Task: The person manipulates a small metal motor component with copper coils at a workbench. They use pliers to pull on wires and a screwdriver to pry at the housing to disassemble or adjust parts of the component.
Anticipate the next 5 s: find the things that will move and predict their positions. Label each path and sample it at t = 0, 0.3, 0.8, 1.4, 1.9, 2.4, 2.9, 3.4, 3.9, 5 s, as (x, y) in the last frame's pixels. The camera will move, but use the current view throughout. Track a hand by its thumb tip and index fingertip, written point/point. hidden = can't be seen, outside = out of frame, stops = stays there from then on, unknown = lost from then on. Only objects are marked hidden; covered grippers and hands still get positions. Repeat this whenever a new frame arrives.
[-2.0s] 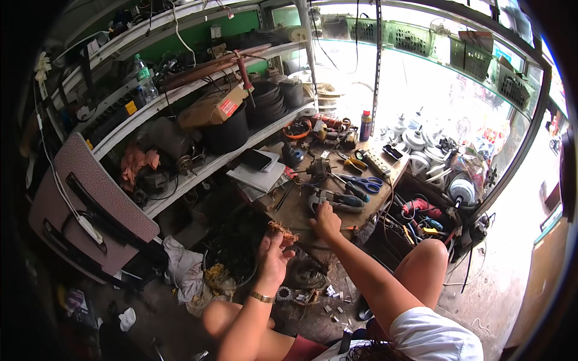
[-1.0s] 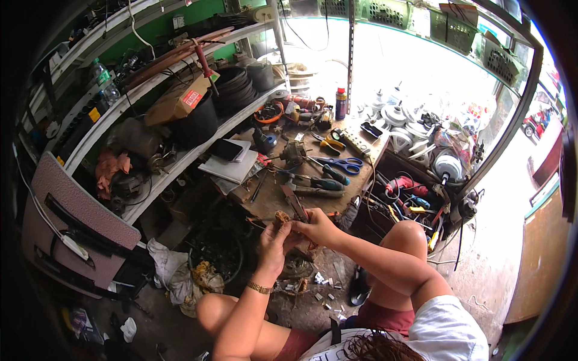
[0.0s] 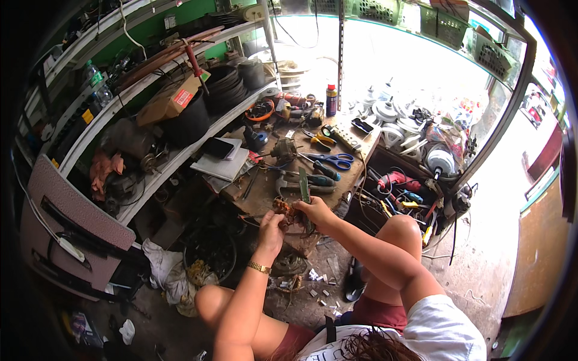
utility knife: (304, 191) (311, 187) (312, 197) (301, 205) (299, 205) (298, 202) (295, 203) (294, 203) (289, 208) (313, 226)
copper wire coil bundle: (283, 208) (292, 205) (288, 200) (287, 197) (284, 198) (282, 197) (280, 198) (280, 201) (277, 207) (278, 213)
left hand: (280, 216)/(282, 207) (294, 212)/(295, 208) (287, 203)/(287, 200) (289, 203)/(287, 196) (289, 205)/(286, 201) (289, 205)/(285, 199) (287, 205)/(283, 202) (287, 207)/(282, 208) (274, 203)/(274, 205) (270, 204)/(280, 203)
right hand: (293, 203)/(291, 207) (299, 194)/(296, 195) (304, 198)/(303, 188) (300, 212)/(294, 187) (300, 212)/(294, 192) (296, 206)/(290, 184) (294, 211)/(287, 190) (292, 207)/(286, 191) (289, 215)/(281, 198) (295, 199)/(285, 196)

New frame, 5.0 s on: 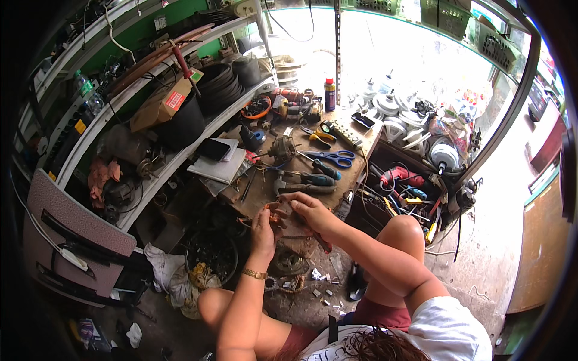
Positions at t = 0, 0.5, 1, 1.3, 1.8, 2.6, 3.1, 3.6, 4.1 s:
utility knife: (312, 230) (292, 211) (303, 207) (294, 242) (304, 227) (341, 188) (320, 196) (297, 208) (289, 214)
copper wire coil bundle: (275, 217) (281, 219) (272, 223) (243, 241) (151, 225) hidden hidden hidden hidden
copper wire coil bundle: hidden hidden hidden (301, 215) (301, 215) (314, 216) (261, 207) (265, 212) (271, 208)
left hand: (266, 208)/(277, 206) (272, 211)/(282, 206) (255, 217)/(273, 215) (234, 230)/(240, 232) (147, 243)/(164, 243) (304, 221)/(307, 216) (251, 207)/(255, 198) (258, 214)/(257, 199) (270, 218)/(266, 201)
right hand: (293, 202)/(282, 199) (284, 220)/(288, 210) (289, 213)/(293, 214) (291, 250)/(300, 242) (299, 239)/(302, 230) (339, 182)/(331, 173) (316, 202)/(310, 187) (295, 217)/(287, 206) (292, 222)/(281, 199)

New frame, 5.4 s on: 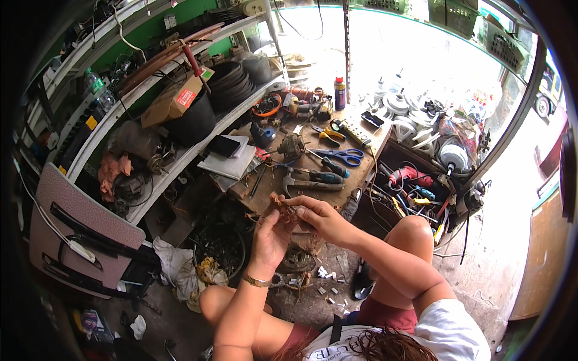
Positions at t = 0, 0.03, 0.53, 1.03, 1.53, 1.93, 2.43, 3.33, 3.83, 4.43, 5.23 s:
utility knife: (305, 220) (305, 220) (292, 216) (293, 216) (305, 221) (293, 218) (304, 224) (319, 221) (300, 213) (321, 221) (317, 207)
copper wire coil bundle: (283, 207) (281, 207) (270, 205) (273, 208) (282, 211) (271, 207) (278, 203) (288, 221) (287, 220) (293, 226) (282, 217)
left hand: (276, 211)/(277, 196) (276, 211)/(277, 197) (277, 211)/(279, 205) (284, 213)/(284, 209) (277, 210)/(282, 203) (277, 213)/(279, 208) (278, 213)/(280, 207) (281, 214)/(286, 210) (276, 214)/(278, 207) (288, 219)/(282, 212) (273, 215)/(274, 207)
right hand: (297, 209)/(283, 199) (296, 212)/(283, 200) (298, 224)/(284, 200) (299, 225)/(289, 204) (296, 211)/(286, 205) (295, 226)/(285, 204) (293, 215)/(285, 208) (305, 199)/(295, 196) (293, 225)/(299, 213) (303, 203)/(304, 211) (299, 214)/(301, 217)

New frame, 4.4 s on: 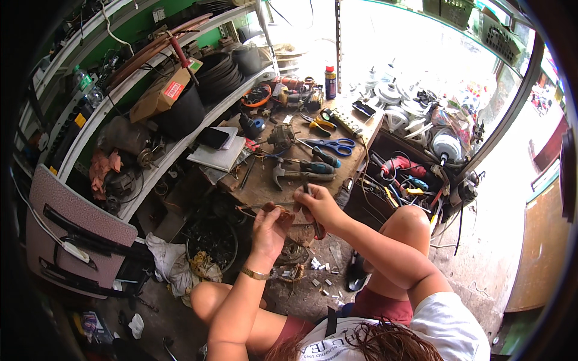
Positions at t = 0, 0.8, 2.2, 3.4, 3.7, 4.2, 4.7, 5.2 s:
utility knife: (312, 212) (309, 198) (287, 210) (289, 211) (287, 213) (313, 225) (288, 222) (284, 218)
copper wire coil bundle: (284, 218) (273, 208) (268, 204) (270, 206) (271, 205) (269, 205) (258, 216) (267, 216)
left hand: (279, 210)/(273, 203) (264, 206)/(264, 199) (271, 204)/(270, 201) (274, 204)/(273, 203) (275, 205)/(273, 203) (272, 203)/(274, 202) (240, 202)/(253, 209) (273, 223)/(268, 214)
right hand: (294, 193)/(295, 202) (290, 205)/(292, 208) (285, 217)/(277, 198) (287, 211)/(281, 203) (288, 205)/(282, 203) (293, 197)/(283, 201) (294, 223)/(297, 213) (279, 229)/(279, 215)

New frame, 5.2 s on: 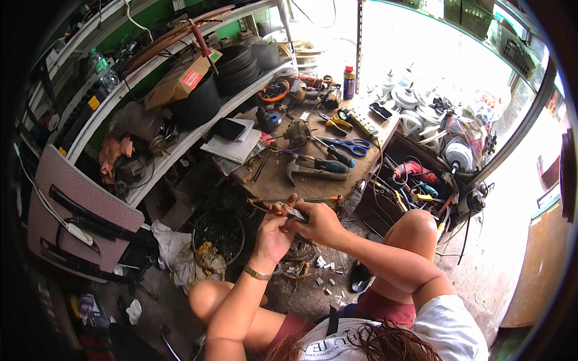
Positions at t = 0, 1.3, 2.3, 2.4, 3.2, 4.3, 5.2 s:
utility knife: (296, 214) (316, 223) (332, 203) (333, 206) (310, 213) (317, 197) (302, 202)
copper wire coil bundle: hidden hidden (281, 208) (287, 204) (286, 211) (293, 201) (284, 195)
left hand: (285, 218)/(281, 208) (232, 202)/(227, 187) (284, 211)/(279, 207) (281, 205)/(280, 199) (283, 196)/(284, 196) stops
right hand: (291, 224)/(291, 210) (319, 231)/(319, 219) (332, 209)/(320, 190) (329, 205)/(318, 190) (307, 215)/(305, 214) (302, 212)/(299, 205) (305, 211)/(297, 189)

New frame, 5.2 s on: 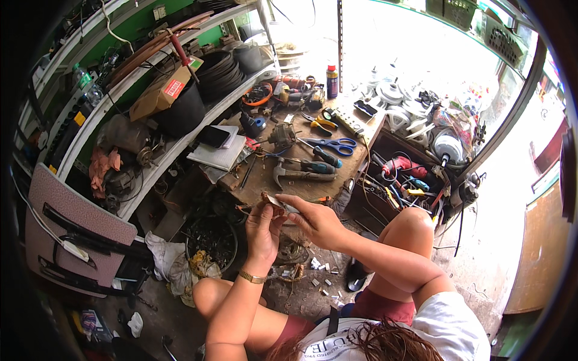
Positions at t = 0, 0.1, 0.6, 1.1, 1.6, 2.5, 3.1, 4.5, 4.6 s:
utility knife: (287, 208) (287, 209) (286, 210) (286, 208) (306, 220) (281, 205) (289, 203) (297, 212) (297, 214)
right hand: (291, 216)/(282, 194) (290, 218)/(280, 195) (289, 221)/(279, 198) (287, 217)/(280, 197) (291, 201)/(277, 199) (288, 215)/(280, 194) (291, 206)/(284, 195) stops

